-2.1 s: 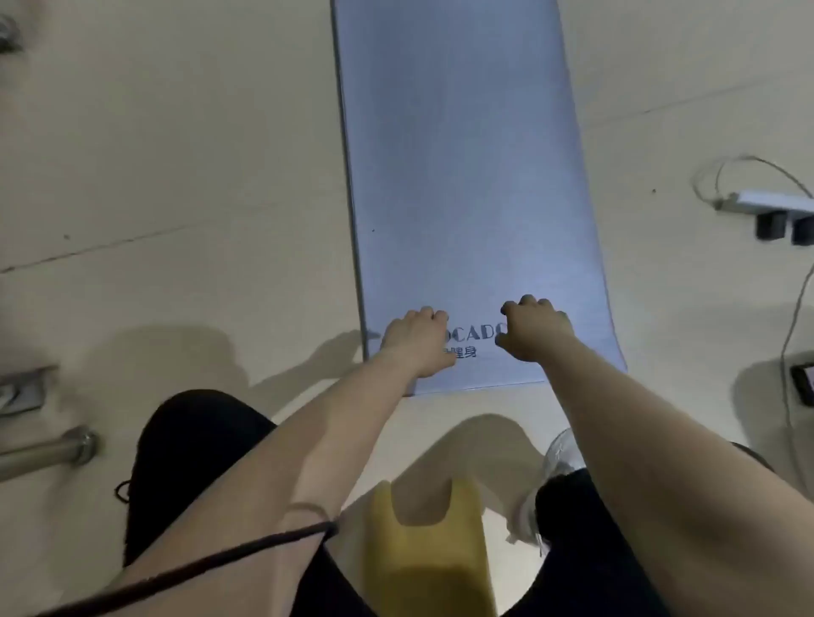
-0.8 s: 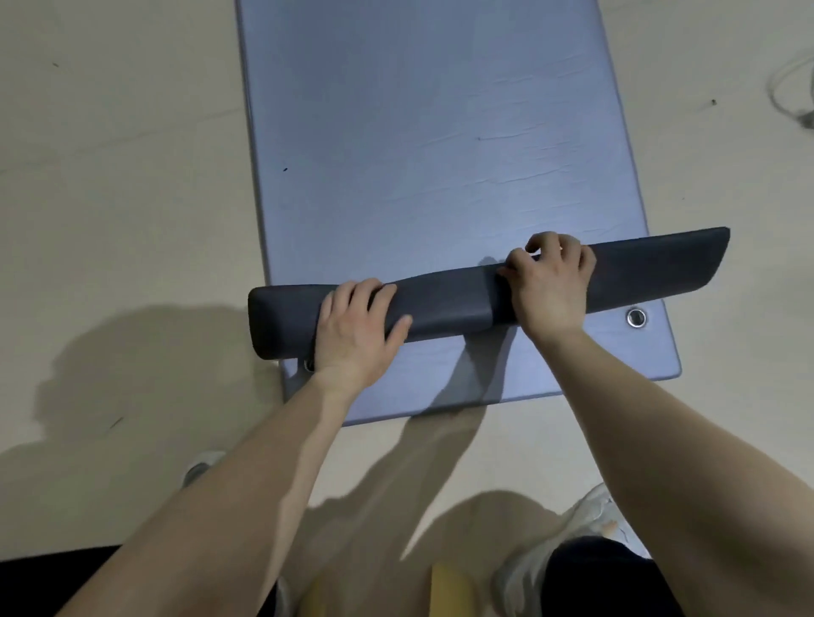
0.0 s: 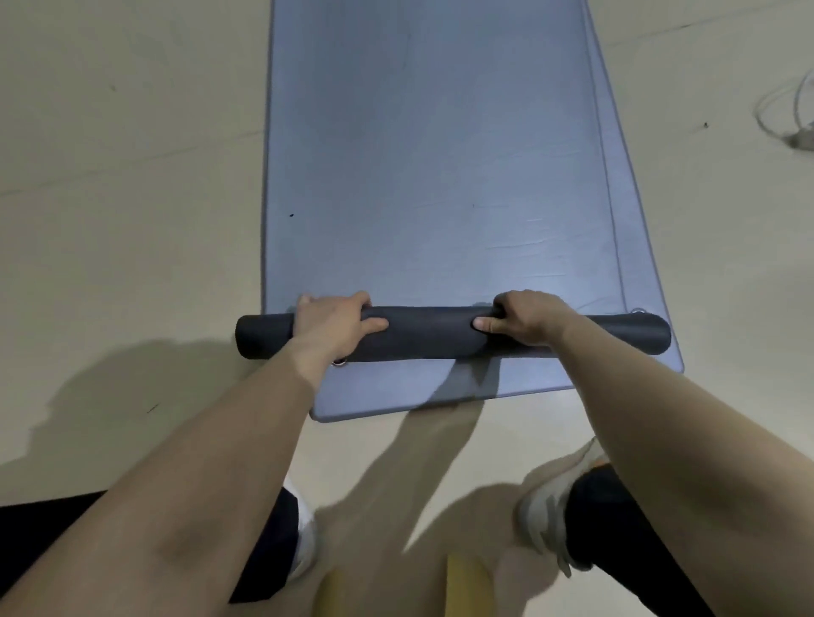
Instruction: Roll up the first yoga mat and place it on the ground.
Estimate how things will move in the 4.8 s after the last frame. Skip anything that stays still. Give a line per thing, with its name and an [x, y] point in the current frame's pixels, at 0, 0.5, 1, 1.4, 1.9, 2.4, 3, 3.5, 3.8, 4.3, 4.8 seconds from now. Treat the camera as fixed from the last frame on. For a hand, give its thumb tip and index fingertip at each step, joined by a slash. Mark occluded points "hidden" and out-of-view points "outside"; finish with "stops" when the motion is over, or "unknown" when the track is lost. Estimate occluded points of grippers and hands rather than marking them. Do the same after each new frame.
blue-grey yoga mat with black underside: [443, 184] [440, 195] [440, 154] [440, 139] [438, 129] [434, 148] [435, 126] [437, 160] [439, 145] [443, 128] [443, 184]
left hand: [385, 313]/[363, 311] [394, 358]/[376, 288] [384, 252]/[365, 242] [416, 253]/[388, 207] [391, 271]/[401, 213] [389, 275]/[377, 239] [388, 258]/[387, 189] [375, 309]/[387, 256] [372, 239]/[367, 209] [370, 254]/[379, 178] [371, 322]/[396, 268]
right hand: [474, 320]/[507, 324] [464, 358]/[487, 288] [456, 265]/[488, 267] [459, 259]/[485, 204] [473, 274]/[480, 218] [461, 290]/[472, 233] [466, 259]/[471, 192] [466, 335]/[477, 268] [460, 294]/[481, 221] [488, 263]/[485, 190] [487, 346]/[494, 258]

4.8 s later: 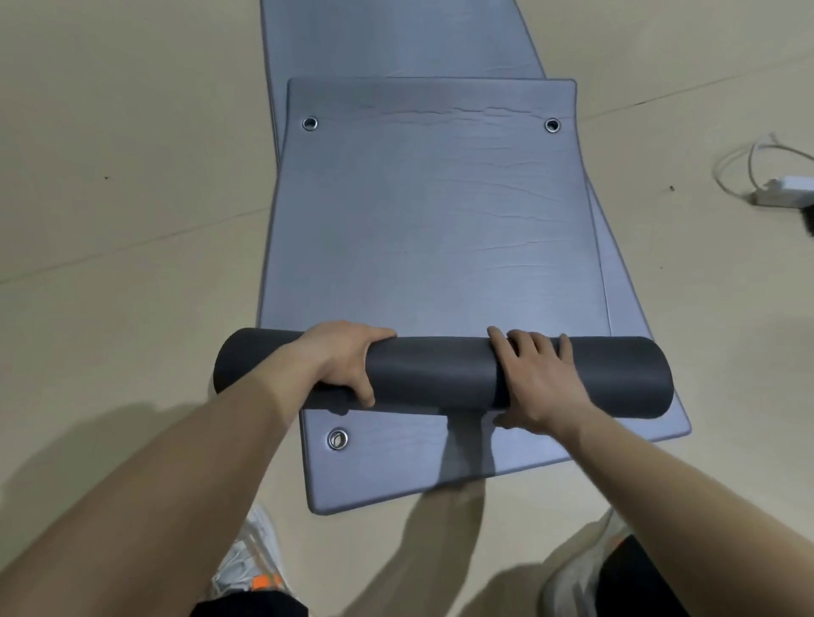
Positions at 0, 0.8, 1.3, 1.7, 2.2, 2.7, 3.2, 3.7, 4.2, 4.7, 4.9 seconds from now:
blue-grey yoga mat with black underside: [436, 261] [438, 223] [436, 305] [442, 295] [438, 262] [426, 328] [423, 284] [415, 237] [353, 334] [213, 356] [156, 393]
left hand: [372, 407]/[395, 345] [408, 340]/[397, 255] [394, 422]/[404, 346] [393, 360]/[362, 304] [386, 335]/[374, 249] [378, 412]/[366, 326] [383, 326]/[353, 238] [374, 279]/[355, 204] [298, 393]/[275, 308] [158, 383]/[103, 351] [131, 378]/[47, 385]
right hand: [494, 423]/[492, 330] [494, 337]/[499, 262] [495, 435]/[492, 342] [482, 390]/[476, 300] [483, 347]/[491, 256] [488, 413]/[479, 314] [466, 332]/[473, 230] [463, 276]/[448, 194] [406, 377]/[389, 290] [231, 411]/[248, 325] [167, 436]/[188, 347]

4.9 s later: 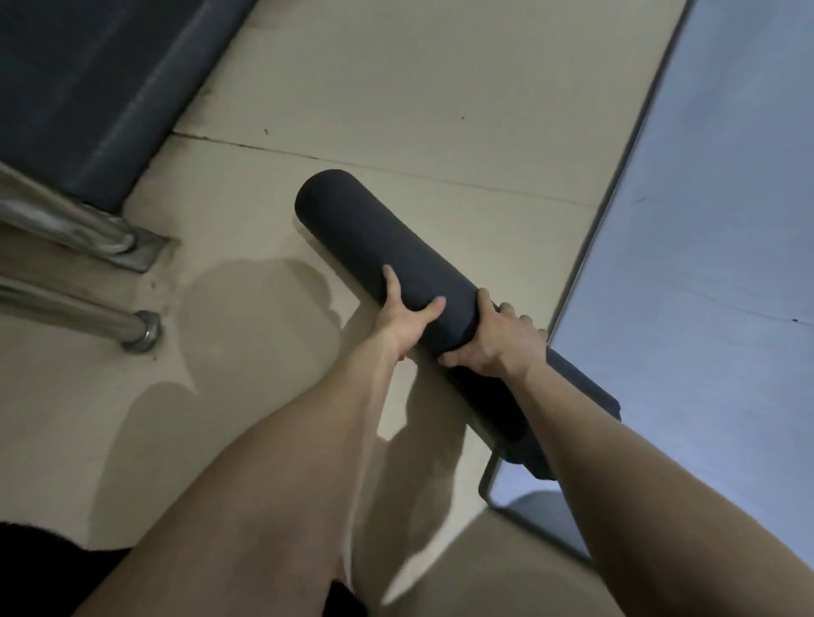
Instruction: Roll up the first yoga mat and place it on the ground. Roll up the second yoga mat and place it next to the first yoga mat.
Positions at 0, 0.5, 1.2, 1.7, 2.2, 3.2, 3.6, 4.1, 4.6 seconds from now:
blue-grey yoga mat with black underside: [445, 318] [312, 274] [317, 269] [330, 272] [333, 258] [293, 323] [307, 305] [313, 289] [312, 298]
left hand: [443, 298]/[385, 266] [287, 308]/[261, 276] [251, 329]/[237, 331] [243, 350]/[224, 357] [233, 381]/[211, 396] [294, 238]/[276, 243] [298, 233]/[275, 230] [304, 263]/[283, 239] [395, 249]/[391, 214]
right hand: [439, 358]/[479, 295] [268, 360]/[293, 310] [251, 288]/[260, 275] [252, 299]/[250, 280] [266, 271]/[258, 249] [307, 187]/[304, 171] [305, 208]/[302, 184] [308, 234]/[306, 204] [498, 299]/[512, 273]

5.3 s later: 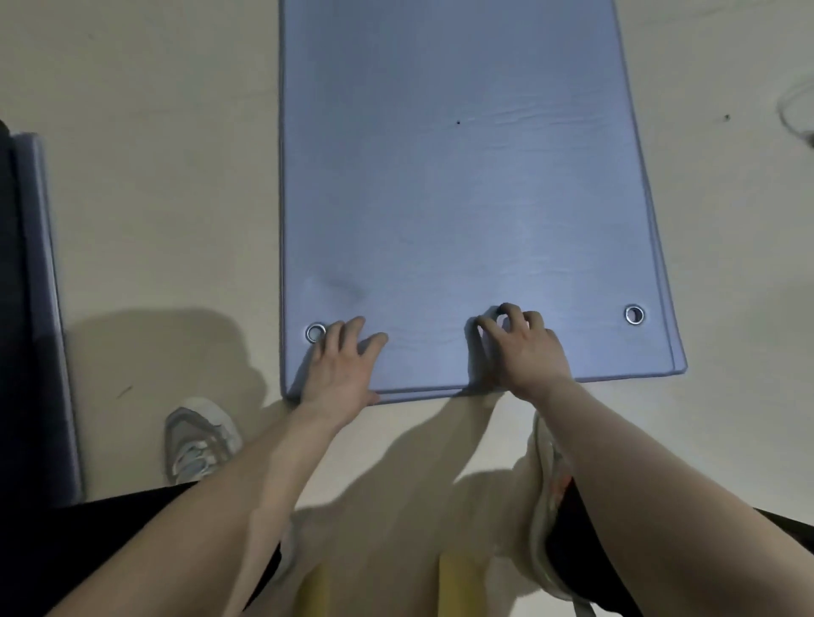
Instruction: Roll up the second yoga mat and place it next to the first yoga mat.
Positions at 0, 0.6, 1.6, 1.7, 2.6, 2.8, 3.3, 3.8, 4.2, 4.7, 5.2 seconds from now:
blue-grey yoga mat with black underside: [464, 191] [467, 172] [462, 176] [462, 175] [439, 160] [434, 156] [435, 141] [437, 140] [441, 143] [441, 129] [443, 111]
left hand: [375, 407]/[375, 344] [386, 393]/[383, 348] [397, 336]/[381, 294] [395, 334]/[379, 295] [367, 292]/[344, 257] [358, 303]/[344, 246] [371, 292]/[348, 290] [374, 297]/[367, 215] [364, 310]/[356, 254] [369, 240]/[348, 208] [386, 251]/[375, 164]
right hand: [508, 379]/[487, 333] [519, 355]/[509, 349] [556, 321]/[534, 281] [560, 313]/[542, 276] [473, 276]/[496, 273] [492, 302]/[497, 262] [487, 302]/[502, 275] [470, 284]/[489, 213] [474, 316]/[485, 276] [459, 293]/[482, 225] [493, 259]/[496, 185]

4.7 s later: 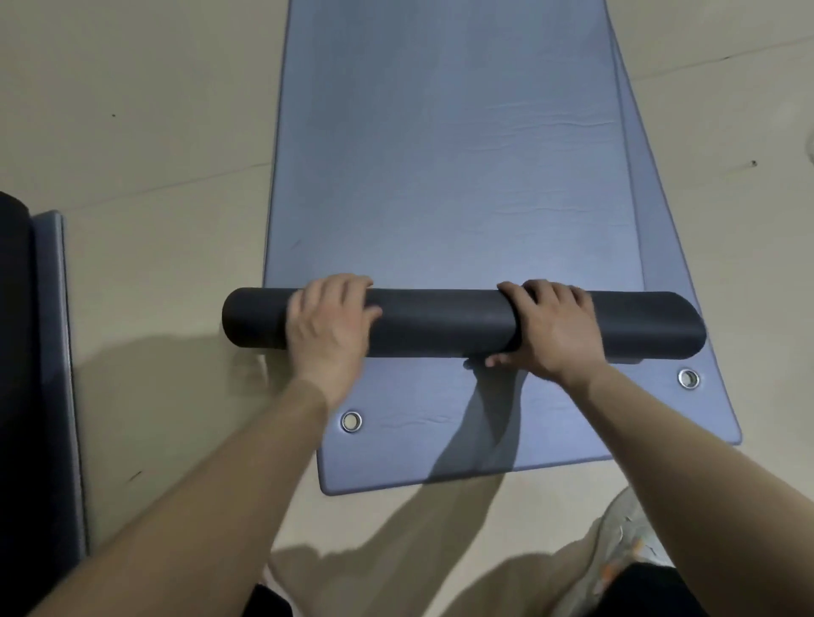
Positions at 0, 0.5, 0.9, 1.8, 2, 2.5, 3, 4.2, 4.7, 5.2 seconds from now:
blue-grey yoga mat with black underside: [455, 191] [454, 165] [456, 195] [454, 167] [456, 179] [470, 220] [469, 185] [453, 214] [455, 290] [469, 296]
left hand: [386, 316]/[364, 283] [403, 319]/[389, 231] [368, 394]/[392, 327] [381, 329]/[381, 247] [373, 345]/[385, 271] [378, 325]/[357, 282] [403, 307]/[381, 227] [409, 254]/[381, 215] [397, 387]/[391, 298] [409, 357]/[364, 271]
right hand: [483, 367]/[504, 290] [516, 322]/[515, 246] [517, 393]/[509, 328] [488, 322]/[492, 238] [488, 348]/[489, 272] [486, 379]/[514, 289] [497, 318]/[513, 229] [498, 320]/[499, 221] [495, 385]/[483, 290] [489, 370]/[502, 261]

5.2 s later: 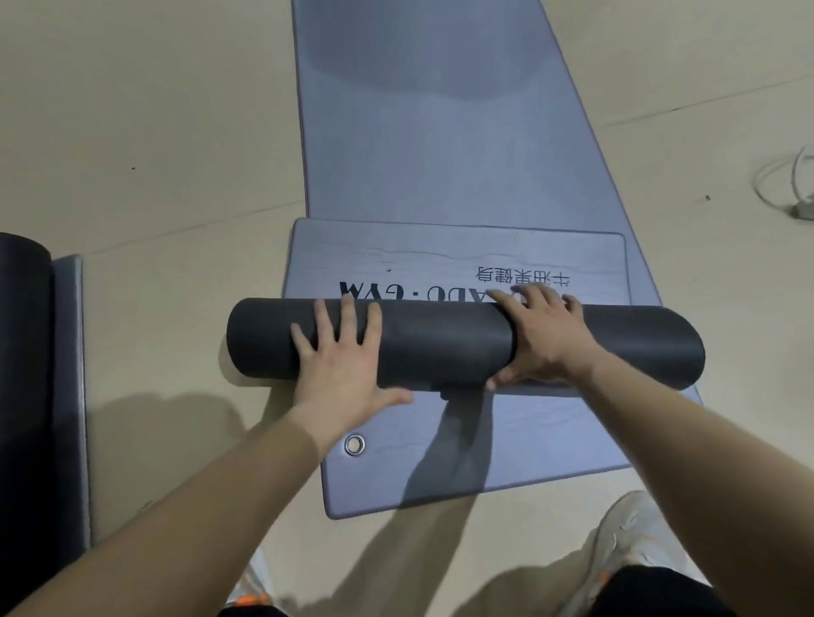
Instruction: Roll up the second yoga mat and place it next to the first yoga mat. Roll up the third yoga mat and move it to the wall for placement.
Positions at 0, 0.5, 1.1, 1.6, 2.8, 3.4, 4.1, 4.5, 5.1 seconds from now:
blue-grey yoga mat with black underside: [462, 321] [466, 281] [431, 299] [346, 327] [126, 396] [116, 397] stops
blue-grey yoga mat with black underside: [452, 172] [452, 172] [452, 172] [452, 172] [452, 172] [452, 172] [452, 172] [488, 279] [478, 239]
left hand: [410, 379]/[367, 303] [415, 329]/[403, 239] [348, 290]/[327, 242] [334, 316]/[258, 291] [65, 408]/[17, 382] [123, 453]/[112, 414] [455, 499]/[457, 413] [450, 498]/[442, 488] [448, 379]/[436, 352]
right hand: [483, 389]/[490, 290] [486, 312]/[496, 220] [443, 339]/[453, 264] [334, 365]/[363, 288] [45, 477]/[116, 390] [229, 414]/[251, 361] [544, 493]/[522, 408] [548, 478]/[530, 434] [529, 370]/[548, 346]

